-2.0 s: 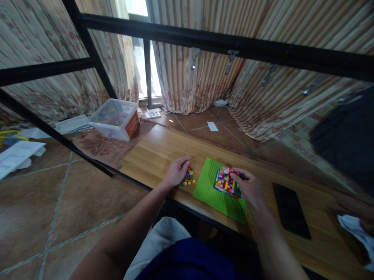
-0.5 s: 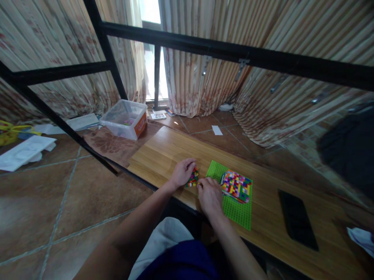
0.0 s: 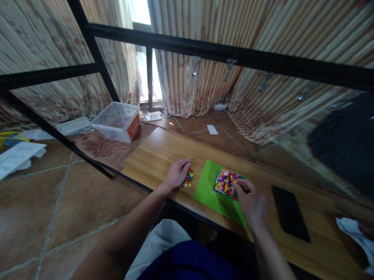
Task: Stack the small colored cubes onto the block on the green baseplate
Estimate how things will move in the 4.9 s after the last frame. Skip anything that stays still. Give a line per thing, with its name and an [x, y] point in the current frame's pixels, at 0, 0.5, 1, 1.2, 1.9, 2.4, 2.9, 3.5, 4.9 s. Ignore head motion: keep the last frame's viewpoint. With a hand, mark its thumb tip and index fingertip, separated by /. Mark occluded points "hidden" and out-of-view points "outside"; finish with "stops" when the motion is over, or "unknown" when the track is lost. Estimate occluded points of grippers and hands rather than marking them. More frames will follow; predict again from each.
small colored cube: hidden hidden hidden hidden hidden hidden [189, 181] [240, 185] [237, 180]
right hand: [234, 182]/[234, 182] [235, 177]/[232, 177] [240, 178]/[239, 177] [237, 174]/[240, 172] [234, 174]/[233, 175] [195, 185]/[193, 182] [190, 181]/[189, 181] [242, 185]/[240, 183] [239, 179]/[238, 178]

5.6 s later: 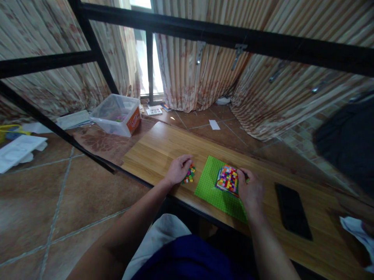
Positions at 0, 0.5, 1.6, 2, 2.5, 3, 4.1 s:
small colored cube: hidden hidden [216, 179] [245, 180] [240, 176] hidden hidden
right hand: [240, 171]/[238, 170] [238, 173]/[237, 169] [218, 183]/[213, 178] [246, 181]/[243, 179] [243, 177]/[242, 175] unknown

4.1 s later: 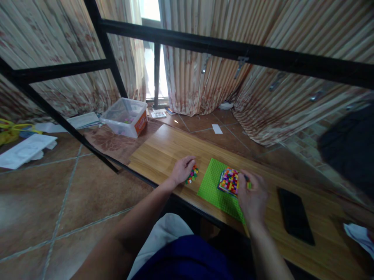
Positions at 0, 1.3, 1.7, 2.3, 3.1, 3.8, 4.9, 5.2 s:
small colored cube: hidden [209, 178] [253, 185] [243, 179] hidden hidden hidden hidden
small colored cube: hidden hidden hidden hidden hidden [194, 176] [250, 182] [246, 179]
left hand: [194, 161]/[197, 160] [188, 155]/[192, 155] [189, 155]/[192, 155] [192, 156]/[193, 156] stops
right hand: [238, 176]/[237, 173] [211, 180]/[208, 176] [255, 187]/[252, 183] [244, 179]/[243, 177] [243, 178]/[244, 173] [194, 180]/[193, 181] [252, 183]/[246, 182] [249, 180]/[244, 179]

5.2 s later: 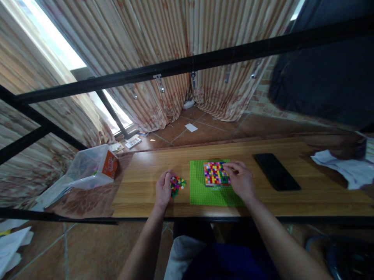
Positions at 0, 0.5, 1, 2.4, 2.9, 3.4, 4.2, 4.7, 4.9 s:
small green cube: hidden hidden hidden [181, 181] [233, 170] [227, 167] hidden hidden hidden
right hand: [225, 166]/[223, 167] [223, 166]/[224, 161] [222, 166]/[222, 161] [186, 185]/[179, 181] [234, 171]/[230, 167] [228, 168]/[226, 167] [226, 168]/[229, 169] [227, 168]/[229, 170] [227, 166]/[230, 167]

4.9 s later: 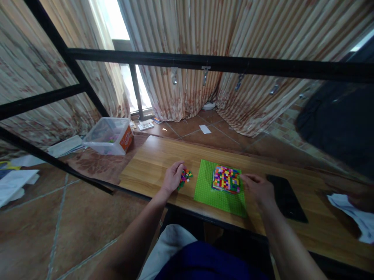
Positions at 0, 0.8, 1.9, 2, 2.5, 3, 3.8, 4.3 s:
small white cube: [188, 180] [190, 177] [234, 180] [234, 180] [236, 179] hidden hidden hidden
left hand: [183, 165]/[186, 163] [173, 161]/[178, 158] [179, 163]/[182, 161] [179, 163]/[182, 161] [179, 163]/[182, 161] [180, 163]/[182, 162] [186, 163]/[183, 160] [187, 163]/[183, 160]
right hand: [240, 175]/[241, 176] [192, 177]/[187, 175] [237, 177]/[235, 177] [237, 177]/[235, 177] [236, 175]/[236, 172] [241, 176]/[242, 172] [269, 192]/[293, 197] [269, 190]/[290, 193]

